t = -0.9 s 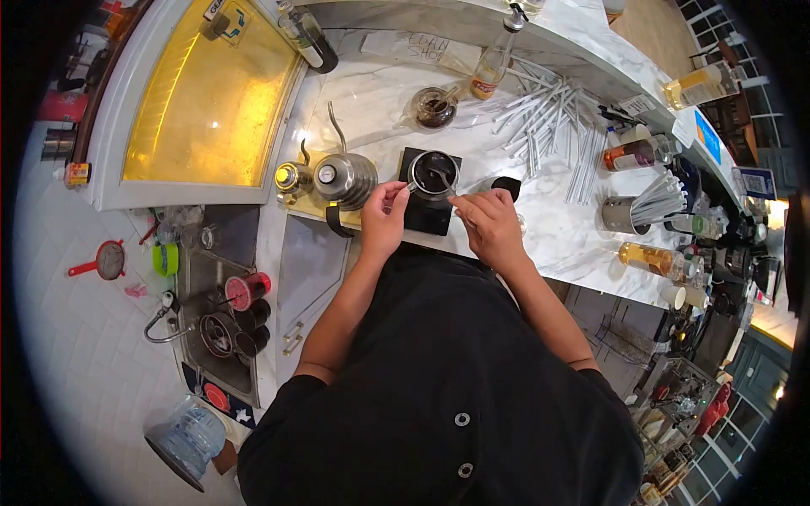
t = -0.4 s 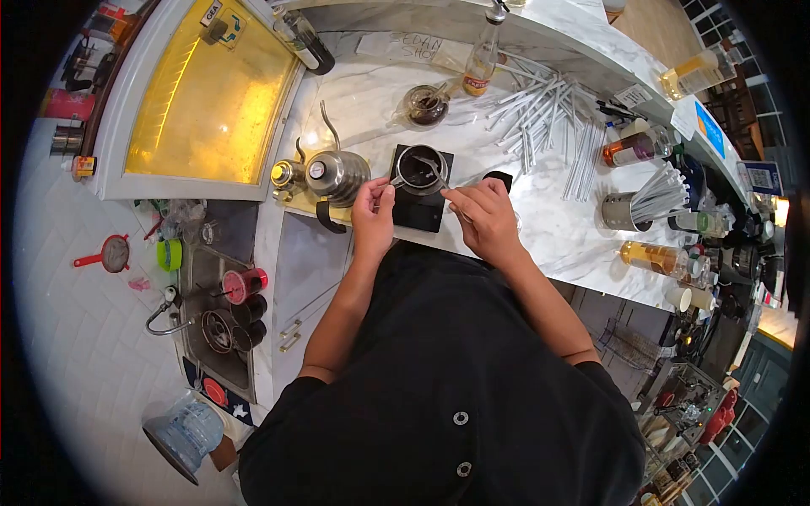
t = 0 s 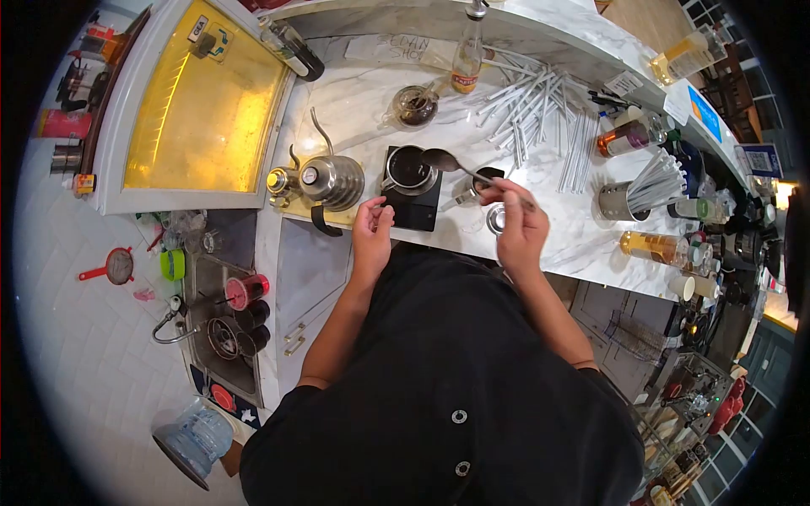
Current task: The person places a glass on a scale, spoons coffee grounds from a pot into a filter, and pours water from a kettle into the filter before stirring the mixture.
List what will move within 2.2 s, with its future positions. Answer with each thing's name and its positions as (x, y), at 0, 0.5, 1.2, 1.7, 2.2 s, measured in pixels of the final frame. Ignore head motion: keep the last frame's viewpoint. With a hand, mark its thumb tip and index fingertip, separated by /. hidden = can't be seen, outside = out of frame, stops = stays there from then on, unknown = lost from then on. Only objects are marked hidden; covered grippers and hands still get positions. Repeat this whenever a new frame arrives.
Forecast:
metal spoon: (471, 173) (502, 193) stops
round metal filter lid: (496, 219) (496, 219) (500, 219) (477, 251) (404, 174)
left hand: (390, 205)/(385, 196) (418, 219)/(415, 209) (411, 230)/(409, 220) (386, 245)/(389, 235) (359, 246)/(362, 236)
right hand: (506, 191)/(494, 179) (516, 196)/(512, 190) (483, 233)/(503, 207) (475, 258)/(482, 240) (411, 186)/(408, 163)

